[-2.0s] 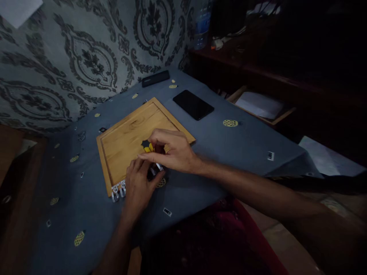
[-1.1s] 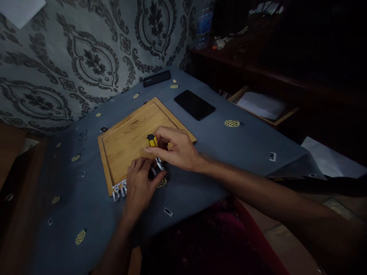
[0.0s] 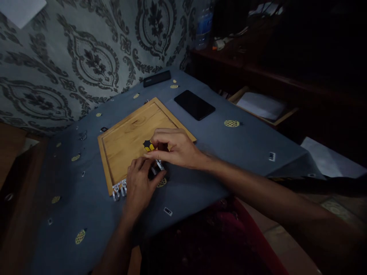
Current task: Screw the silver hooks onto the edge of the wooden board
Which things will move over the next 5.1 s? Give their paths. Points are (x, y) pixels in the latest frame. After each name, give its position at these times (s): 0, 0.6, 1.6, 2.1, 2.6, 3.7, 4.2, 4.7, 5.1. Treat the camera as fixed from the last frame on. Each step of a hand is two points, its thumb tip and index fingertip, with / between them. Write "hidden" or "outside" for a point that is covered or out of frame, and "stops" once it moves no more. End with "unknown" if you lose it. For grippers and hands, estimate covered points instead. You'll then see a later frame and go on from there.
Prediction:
yellow and black screwdriver: (150, 147) (152, 145) (151, 144) (150, 146) (153, 144) (156, 144) stops
right hand: (143, 154)/(160, 153) (145, 149)/(161, 152) (146, 148)/(160, 151) (145, 150)/(159, 152) (147, 147)/(162, 152) (156, 136)/(158, 136) (160, 161)/(156, 162) (165, 166)/(156, 167) (165, 166)/(156, 167)

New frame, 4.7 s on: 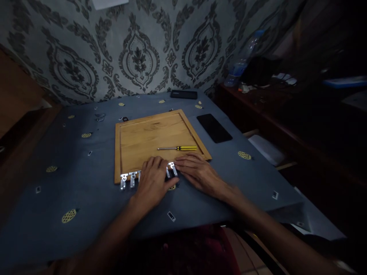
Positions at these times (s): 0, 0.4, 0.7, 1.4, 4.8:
right hand: (180, 172)/(171, 170) (180, 172)/(171, 170) (180, 172)/(170, 170) (180, 171)/(170, 168) (122, 136)/(120, 133)

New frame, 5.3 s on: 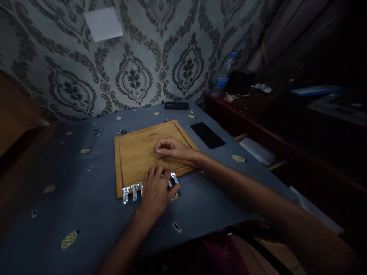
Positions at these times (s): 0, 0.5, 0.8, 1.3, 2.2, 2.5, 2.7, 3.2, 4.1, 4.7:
right hand: (154, 152)/(157, 152) (170, 163)/(172, 164) (174, 171)/(176, 172) (174, 172)/(176, 174) (172, 173)/(175, 175) (170, 172)/(175, 174) (171, 169)/(176, 173) (173, 170)/(170, 172) stops

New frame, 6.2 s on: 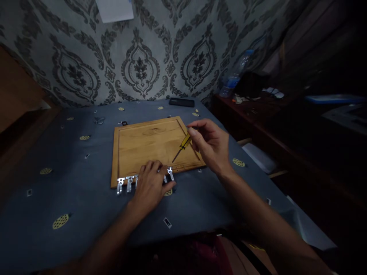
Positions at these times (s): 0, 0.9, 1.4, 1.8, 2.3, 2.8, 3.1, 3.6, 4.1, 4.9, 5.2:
yellow and black screwdriver: (183, 144) (177, 149) (177, 150) (176, 153) (176, 153) (175, 151) (180, 151) (180, 151) (174, 155) stops
right hand: (187, 128)/(186, 128) (177, 133)/(179, 134) (176, 136)/(179, 136) (173, 150)/(171, 141) (174, 154)/(173, 144) (168, 151)/(176, 148) (176, 145)/(185, 145) (175, 146)/(184, 146) (172, 157)/(167, 153) (164, 165)/(168, 157) (168, 161)/(165, 154)

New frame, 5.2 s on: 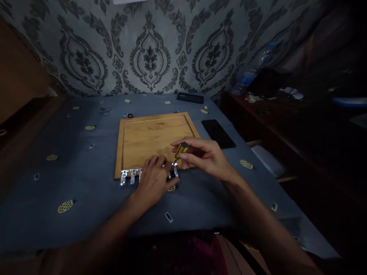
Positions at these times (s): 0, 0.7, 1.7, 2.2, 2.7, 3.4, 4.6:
yellow and black screwdriver: (181, 150) (189, 147) (185, 150) (184, 150) (192, 146) (190, 147) (193, 146)
right hand: (176, 156)/(172, 149) (184, 144)/(191, 144) (176, 156)/(180, 149) (175, 158)/(180, 153) (186, 142)/(194, 144) (181, 147)/(188, 146) (183, 145)/(194, 147)

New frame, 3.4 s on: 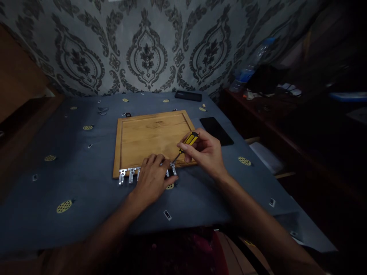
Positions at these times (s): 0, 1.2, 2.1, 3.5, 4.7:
yellow and black screwdriver: (186, 145) (190, 144) (180, 148) (185, 144) (177, 147)
right hand: (178, 145)/(185, 143) (179, 143)/(191, 145) (171, 154)/(176, 148) (175, 143)/(189, 143) (166, 155)/(172, 148)

